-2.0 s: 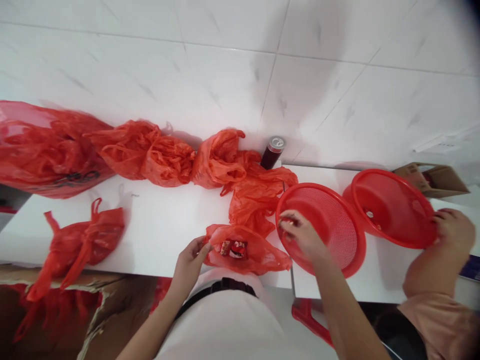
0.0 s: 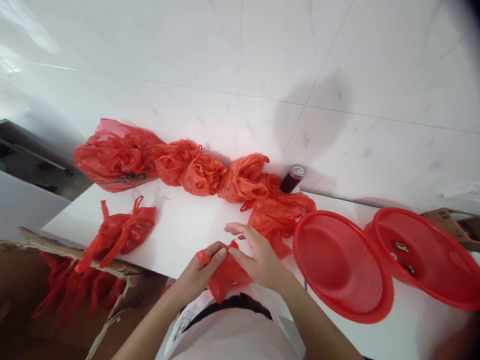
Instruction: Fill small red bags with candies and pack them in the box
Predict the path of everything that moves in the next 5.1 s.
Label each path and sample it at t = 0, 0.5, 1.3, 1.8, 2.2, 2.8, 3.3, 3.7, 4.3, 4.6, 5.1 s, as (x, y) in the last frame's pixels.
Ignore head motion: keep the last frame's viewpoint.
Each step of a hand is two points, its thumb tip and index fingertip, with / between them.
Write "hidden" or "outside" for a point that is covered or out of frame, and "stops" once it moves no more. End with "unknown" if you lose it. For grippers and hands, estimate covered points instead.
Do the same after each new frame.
small red plastic bag: (227, 272) (224, 273) (224, 256) (217, 271) (224, 273) (222, 263) (224, 262) (174, 244) (99, 231) (102, 226) (102, 226)
left hand: (228, 252)/(231, 264) (223, 273)/(233, 279) (195, 259)/(201, 272) (205, 260)/(209, 268) (203, 265)/(202, 278) (188, 269)/(185, 285) (220, 269)/(225, 262) (151, 242)/(162, 243) (85, 230)/(78, 224) (191, 236)/(195, 226) (208, 235)/(211, 230)
right hand: (230, 254)/(222, 237) (230, 255)/(220, 241) (260, 234)/(261, 245) (233, 273)/(233, 267) (241, 269)/(241, 263) (245, 262)/(247, 258) (243, 254)/(246, 250) (238, 274)/(240, 274) (219, 270)/(223, 272) (220, 266)/(220, 268) (270, 241)/(267, 238)

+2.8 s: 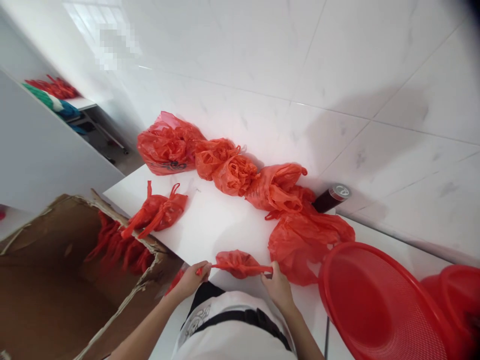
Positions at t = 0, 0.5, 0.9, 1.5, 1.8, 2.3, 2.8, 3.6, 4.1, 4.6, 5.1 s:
small red plastic bag: (239, 264) (241, 264) (199, 233) (142, 203) stops
small red plastic bag: (299, 248) (299, 248) (299, 248) (299, 248) (299, 248) (295, 241) (304, 230) (242, 233) (256, 258) (271, 265) (287, 274)
small red plastic bag: hidden hidden hidden hidden hidden hidden hidden (279, 285) (346, 182) (300, 191) (300, 191)
left hand: (210, 261)/(205, 275) (239, 270)/(245, 265) (185, 226)/(192, 230) (134, 200)/(130, 194) (218, 231)/(223, 221) (234, 234)/(237, 229) (264, 253)/(257, 238) unknown
right hand: (264, 272)/(267, 269) (265, 263)/(268, 260) (255, 281)/(257, 282) (238, 271)/(240, 275) (240, 268)/(239, 270) (297, 259)/(293, 255) (281, 241)/(286, 224) (276, 282)/(269, 256) (333, 185)/(338, 178) (414, 278)/(414, 276) unknown

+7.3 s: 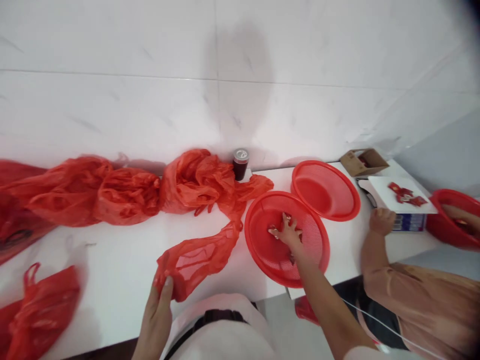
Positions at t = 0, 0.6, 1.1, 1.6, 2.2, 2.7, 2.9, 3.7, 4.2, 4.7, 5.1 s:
handful of wrapped candies: (281, 226) (286, 223) (199, 261) (199, 258) (194, 261) stops
handful of wrapped candies: (293, 256) (293, 256) (293, 256) (293, 256) (293, 256) (274, 251) (268, 250) (276, 231) (202, 260) (203, 267) (205, 267)
right hand: (271, 227)/(286, 214) (284, 221)/(283, 220) (204, 259)/(206, 252) (212, 250)/(213, 244) (216, 264)/(215, 253) unknown

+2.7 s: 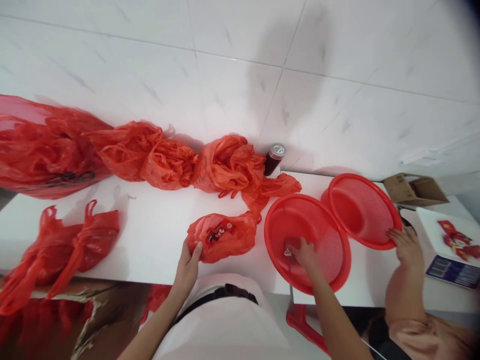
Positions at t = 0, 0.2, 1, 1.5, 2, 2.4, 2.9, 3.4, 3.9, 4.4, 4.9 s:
small red plastic bag: (222, 236) (222, 237) (223, 237) (218, 239) (217, 240) (217, 241) (217, 246) (206, 245) (209, 280) (195, 291) (207, 282)
handful of wrapped candies: (217, 234) (217, 234) (217, 234) (217, 234) (214, 235) (214, 236) (215, 239) (205, 244) hidden hidden hidden
handful of wrapped candies: (284, 251) (280, 250) (295, 233) (220, 237) (220, 243) (221, 245) (223, 245) (217, 245) hidden hidden hidden
left hand: (200, 241)/(196, 230) (200, 241)/(198, 233) (199, 243)/(194, 234) (189, 247)/(190, 235) (196, 248)/(189, 235) (194, 249)/(197, 239) (191, 258)/(193, 254) (163, 266)/(166, 264) (187, 301)/(186, 249) (206, 285)/(213, 302) (212, 285)/(222, 291)

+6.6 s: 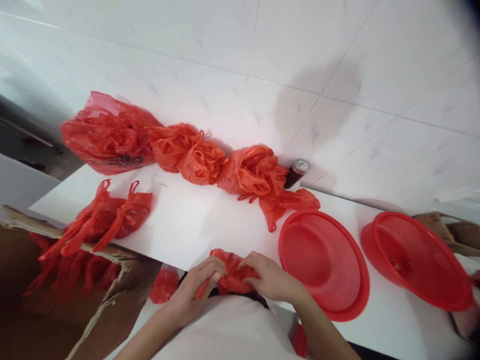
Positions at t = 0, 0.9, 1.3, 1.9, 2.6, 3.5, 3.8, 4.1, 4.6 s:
small red plastic bag: (231, 272) (231, 253) (222, 252) (227, 252) (226, 259) (219, 256) (144, 225) (14, 187) (42, 200)
left hand: (219, 273)/(223, 285) (197, 257)/(210, 255) (197, 255)/(199, 258) (221, 253)/(225, 241) (217, 256)/(214, 258) (207, 257)/(214, 255) (132, 225)/(140, 228) (35, 199)/(38, 199) (159, 222)/(166, 219)
right hand: (249, 281)/(237, 275) (280, 228)/(284, 227) (261, 232)/(261, 234) (238, 252)/(234, 246) (243, 251)/(236, 247) (233, 251)/(229, 246) (225, 249)/(228, 246) (207, 255)/(210, 255) (201, 259)/(201, 258)

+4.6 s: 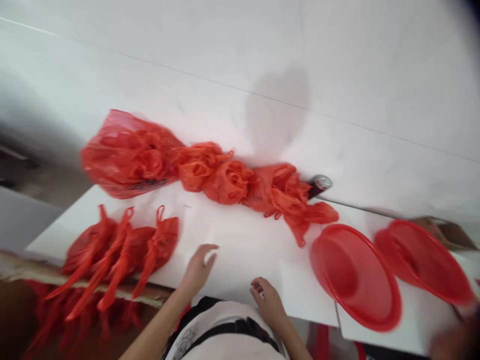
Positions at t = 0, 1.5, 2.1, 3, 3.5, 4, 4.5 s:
small red plastic bag: (311, 217) (326, 226) (298, 222) hidden hidden (327, 269) (268, 276)
red plastic colander basket: (427, 262) (427, 262) (427, 262) (427, 262) (448, 263) (473, 264) (340, 255)
red plastic colander basket: (356, 277) (356, 277) (356, 277) (356, 277) (356, 277) (425, 241) (440, 245)
handful of wrapped candies: hidden (436, 259) (436, 259) (436, 259) (449, 261) (464, 263) (373, 259)
left hand: (210, 254)/(214, 249) (333, 245)/(330, 234) (282, 228)/(281, 216) unknown
right hand: (255, 289)/(253, 288) (363, 242)/(357, 224) (373, 249)/(363, 233) (386, 288)/(375, 285) unknown

